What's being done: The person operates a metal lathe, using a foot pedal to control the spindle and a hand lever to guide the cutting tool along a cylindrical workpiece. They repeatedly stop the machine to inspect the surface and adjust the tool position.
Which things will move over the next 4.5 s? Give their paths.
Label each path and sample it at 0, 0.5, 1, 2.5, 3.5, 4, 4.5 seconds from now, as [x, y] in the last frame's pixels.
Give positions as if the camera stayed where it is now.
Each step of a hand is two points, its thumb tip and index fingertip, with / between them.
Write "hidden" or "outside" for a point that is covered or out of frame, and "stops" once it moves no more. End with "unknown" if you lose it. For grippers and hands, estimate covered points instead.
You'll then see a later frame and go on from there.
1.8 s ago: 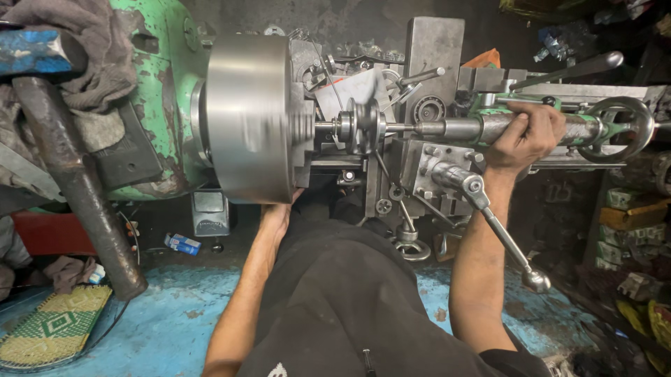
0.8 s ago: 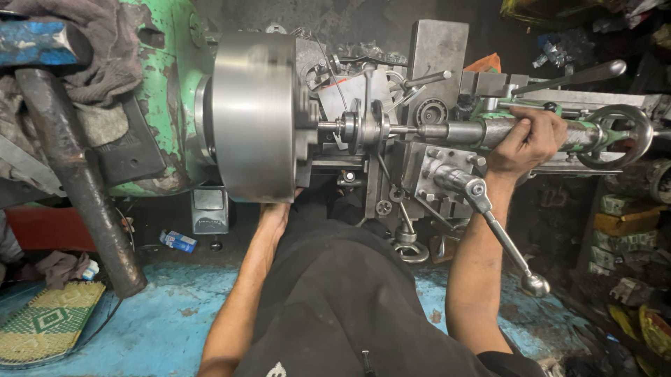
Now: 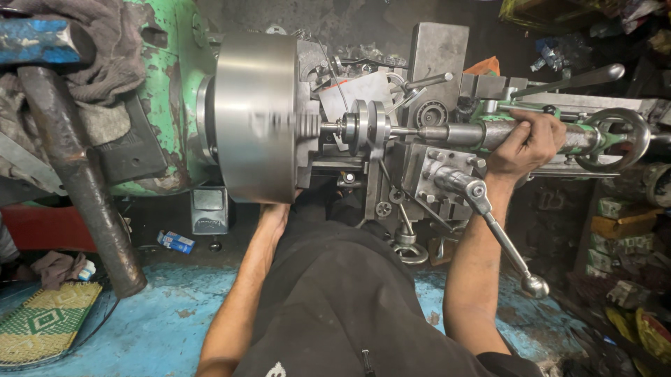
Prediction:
blue-headed hammer: [69, 147] [69, 147] [69, 147] [69, 147] [69, 147] [69, 147] [87, 144]
round steel lathe chuck: [258, 118] [258, 118] [258, 118] [257, 118] [257, 126] [258, 142] [255, 162]
left hand: [288, 175]/[284, 167] [290, 180]/[285, 170] [289, 179]/[278, 169] [252, 197]/[239, 196] [224, 168]/[236, 187] [234, 185]/[253, 167] [90, 239]/[153, 212]
right hand: [520, 123]/[514, 116] [520, 123]/[514, 116] [520, 123]/[514, 116] [519, 124]/[515, 115] [515, 120]/[510, 112] [422, 300]/[416, 245] [345, 238]/[339, 198]

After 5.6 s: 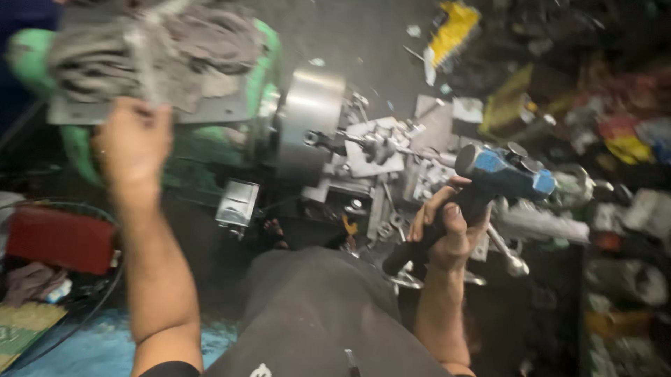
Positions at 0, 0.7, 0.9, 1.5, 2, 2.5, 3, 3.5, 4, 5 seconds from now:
blue-headed hammer: [467, 204] [410, 182] [420, 174] [391, 175] [320, 145] [209, 97] [201, 99] stops
flat steel strip: [144, 68] [359, 170] [358, 161] [358, 161] [133, 95] [144, 74] [166, 94] stops
left hand: [170, 109]/[147, 108] [344, 194]/[343, 192] [345, 187]/[343, 185] [344, 183]/[343, 183] [138, 129]/[139, 128] [155, 113]/[140, 90] [175, 170]/[165, 170] [234, 207]/[225, 201] [228, 209]/[210, 200] [244, 221]/[212, 197]
right hand: [452, 208]/[456, 175] [397, 193]/[409, 175] [406, 187]/[422, 170] [382, 178]/[397, 167] [304, 166]/[321, 120] [191, 99]/[205, 49] [609, 203]/[614, 186] [581, 169]/[586, 173] [540, 160]/[551, 161] [526, 164]/[526, 162]

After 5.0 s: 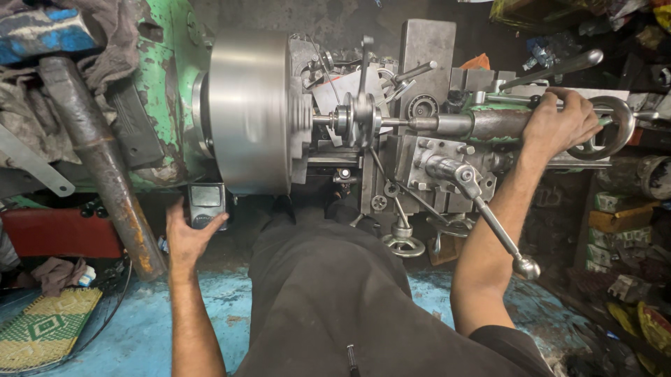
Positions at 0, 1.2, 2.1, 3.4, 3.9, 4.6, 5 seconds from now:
left hand: [225, 216]/[181, 196] [232, 205]/[200, 197] [292, 175]/[285, 164] stops

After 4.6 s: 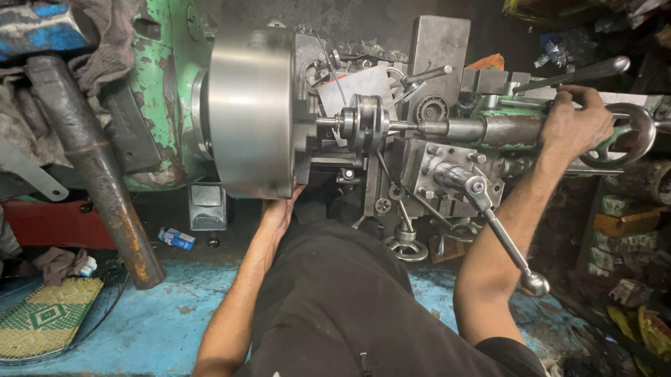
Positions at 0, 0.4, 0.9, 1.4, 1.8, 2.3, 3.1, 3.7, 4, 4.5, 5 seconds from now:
left hand: [292, 176]/[288, 166] [290, 176]/[288, 167] [290, 176]/[289, 168] [292, 175]/[288, 167] [289, 175]/[289, 166] [230, 197]/[229, 176] [230, 199]/[226, 162] [249, 187]/[250, 167] [230, 198]/[228, 177] [225, 182]/[173, 151] [245, 140]/[204, 103]

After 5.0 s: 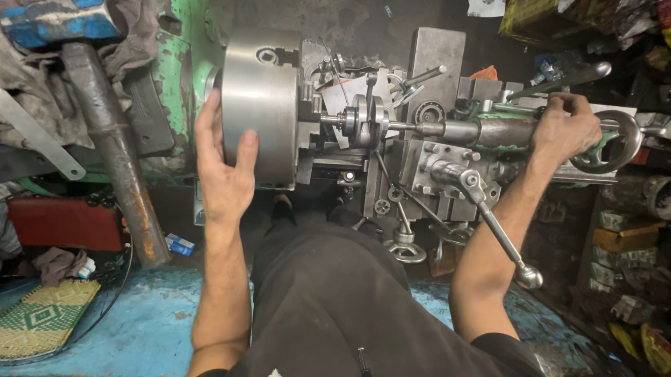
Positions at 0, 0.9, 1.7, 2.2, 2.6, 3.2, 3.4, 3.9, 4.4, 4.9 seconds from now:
blue-headed hammer: [107, 128] [107, 128] [107, 128] [107, 128] [152, 122] [382, 206] [408, 188] [436, 176] [386, 159] [259, 137]
flat steel strip: [38, 136] [38, 136] [38, 136] [38, 136] [38, 136] [117, 186] [314, 178] [334, 159] [336, 156] outside
round steel lathe chuck: [262, 109] [266, 111] [262, 118] [272, 118] [265, 111] stops
left hand: [253, 131]/[216, 96] [237, 59]/[212, 35] [243, 135]/[232, 123] [247, 188]/[222, 166] [66, 166]/[29, 160] [132, 193]/[124, 185] [289, 206]/[293, 198] [318, 179]/[321, 170] [320, 178]/[323, 170] [12, 170]/[9, 155]
right hand: [555, 100]/[556, 96] [552, 95]/[556, 92] [619, 227]/[626, 200] [188, 205]/[187, 178] [185, 208]/[190, 185] [361, 216]/[375, 197] [388, 198]/[403, 182] [406, 189]/[424, 162] [370, 166]/[393, 134] [248, 167]/[247, 94]

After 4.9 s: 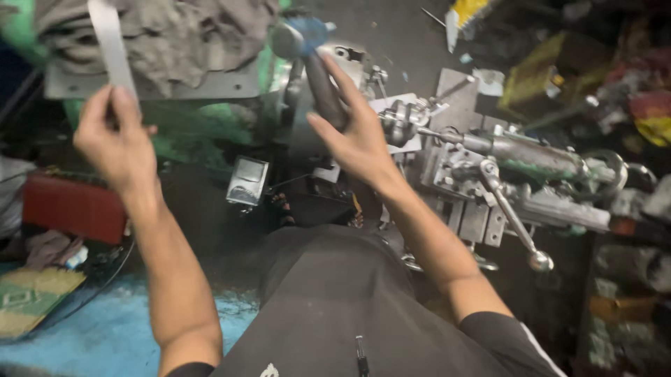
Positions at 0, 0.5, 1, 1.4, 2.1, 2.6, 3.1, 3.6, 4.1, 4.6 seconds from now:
blue-headed hammer: [327, 99] [216, 66] stops
flat steel strip: [113, 50] [174, 48] stops
left hand: [122, 94]/[122, 83] [157, 69]/[150, 53] [259, 188]/[234, 173] [241, 185]/[221, 175] [251, 189]/[222, 172] [251, 189]/[223, 173] [258, 199]/[230, 169] [261, 196]/[230, 174] [261, 192]/[230, 169] [262, 191]/[229, 165]
right hand: [312, 123]/[330, 60] [249, 125]/[249, 70] [624, 181]/[643, 171] [611, 155]/[617, 156] [596, 154]/[637, 161] [599, 156]/[637, 160] [598, 153]/[637, 160] [599, 149]/[642, 155] [601, 146]/[630, 150] [601, 146]/[625, 149]

